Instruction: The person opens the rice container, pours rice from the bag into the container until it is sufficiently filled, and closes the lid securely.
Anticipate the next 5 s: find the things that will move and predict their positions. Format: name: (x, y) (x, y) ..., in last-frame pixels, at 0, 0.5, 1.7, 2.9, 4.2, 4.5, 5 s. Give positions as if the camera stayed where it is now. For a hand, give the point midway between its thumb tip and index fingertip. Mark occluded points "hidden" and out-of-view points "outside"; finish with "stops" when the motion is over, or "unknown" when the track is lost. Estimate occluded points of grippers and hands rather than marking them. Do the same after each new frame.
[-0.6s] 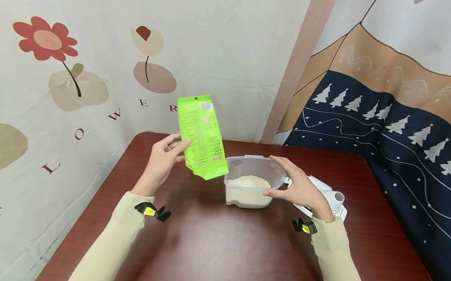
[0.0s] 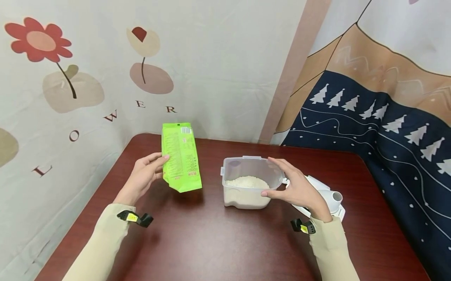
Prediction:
green rice bag: (181, 157) (178, 172) (178, 179) stops
white lid with spout: (323, 199) (323, 199) (323, 199) (323, 199) (323, 199) (323, 199) (306, 195)
left hand: (163, 155) (161, 168) (160, 170) (215, 170) (223, 176) stops
right hand: (258, 175) (258, 175) (259, 175) (258, 176) (282, 164) (287, 166) (293, 178)

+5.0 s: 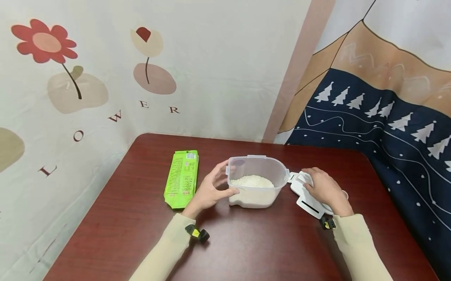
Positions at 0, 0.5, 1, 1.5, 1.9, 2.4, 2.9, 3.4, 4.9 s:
white lid with spout: (315, 195) (315, 195) (317, 193) (322, 181) (323, 171) (306, 165) (285, 162) (261, 168) (245, 174)
right hand: (298, 178) (300, 180) (302, 178) (311, 167) (314, 156) (299, 149) (279, 148) (256, 151) (234, 164)

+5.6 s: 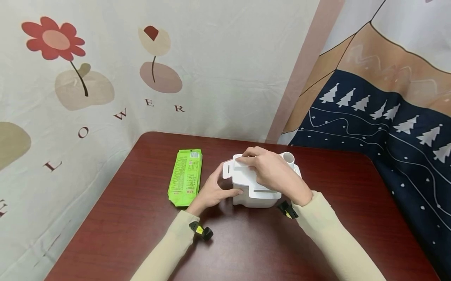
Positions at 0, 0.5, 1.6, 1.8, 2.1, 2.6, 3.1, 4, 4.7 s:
left hand: (233, 177) (233, 177) (233, 177) (233, 177) (233, 178) (233, 178) (233, 178) (235, 168) (259, 174)
right hand: (239, 164) (239, 170) (251, 190) (252, 190) (252, 189) (252, 189) (252, 187) (268, 191) (291, 164)

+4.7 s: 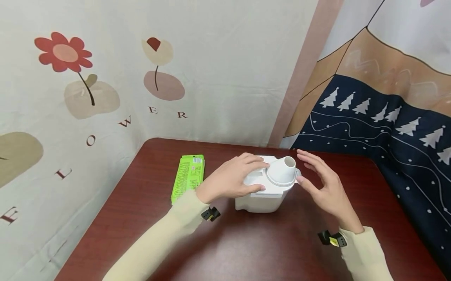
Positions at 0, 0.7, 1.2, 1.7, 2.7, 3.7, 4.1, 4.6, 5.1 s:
left hand: (260, 178) (261, 177) (261, 178) (261, 179) (261, 179) (255, 173) (240, 162) (225, 161) (224, 170)
right hand: (292, 167) (291, 167) (288, 171) (284, 173) (284, 175) (290, 163) (274, 167) (250, 174) (241, 177)

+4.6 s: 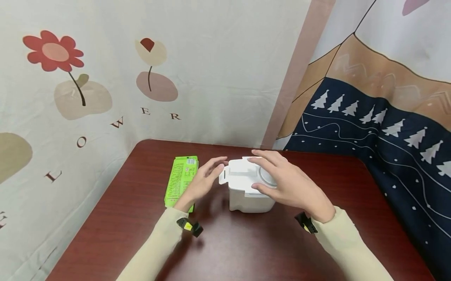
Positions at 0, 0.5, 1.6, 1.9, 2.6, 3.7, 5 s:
left hand: (220, 162) (218, 170) (224, 172) (224, 173) (224, 179) (233, 195) (239, 195)
right hand: (244, 174) (235, 177) (234, 179) (234, 178) (253, 171) (268, 160) (271, 157)

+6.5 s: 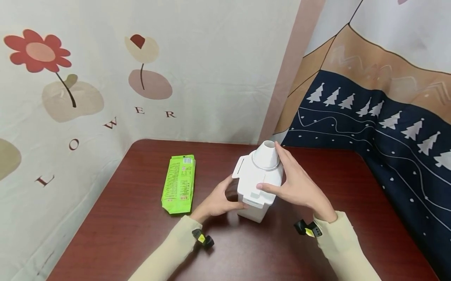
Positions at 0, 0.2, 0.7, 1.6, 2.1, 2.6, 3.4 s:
left hand: (241, 190) (243, 191) (247, 193) (231, 176) (229, 166) (234, 169) (237, 171)
right hand: (261, 164) (262, 163) (261, 162) (249, 176) (247, 180) stops

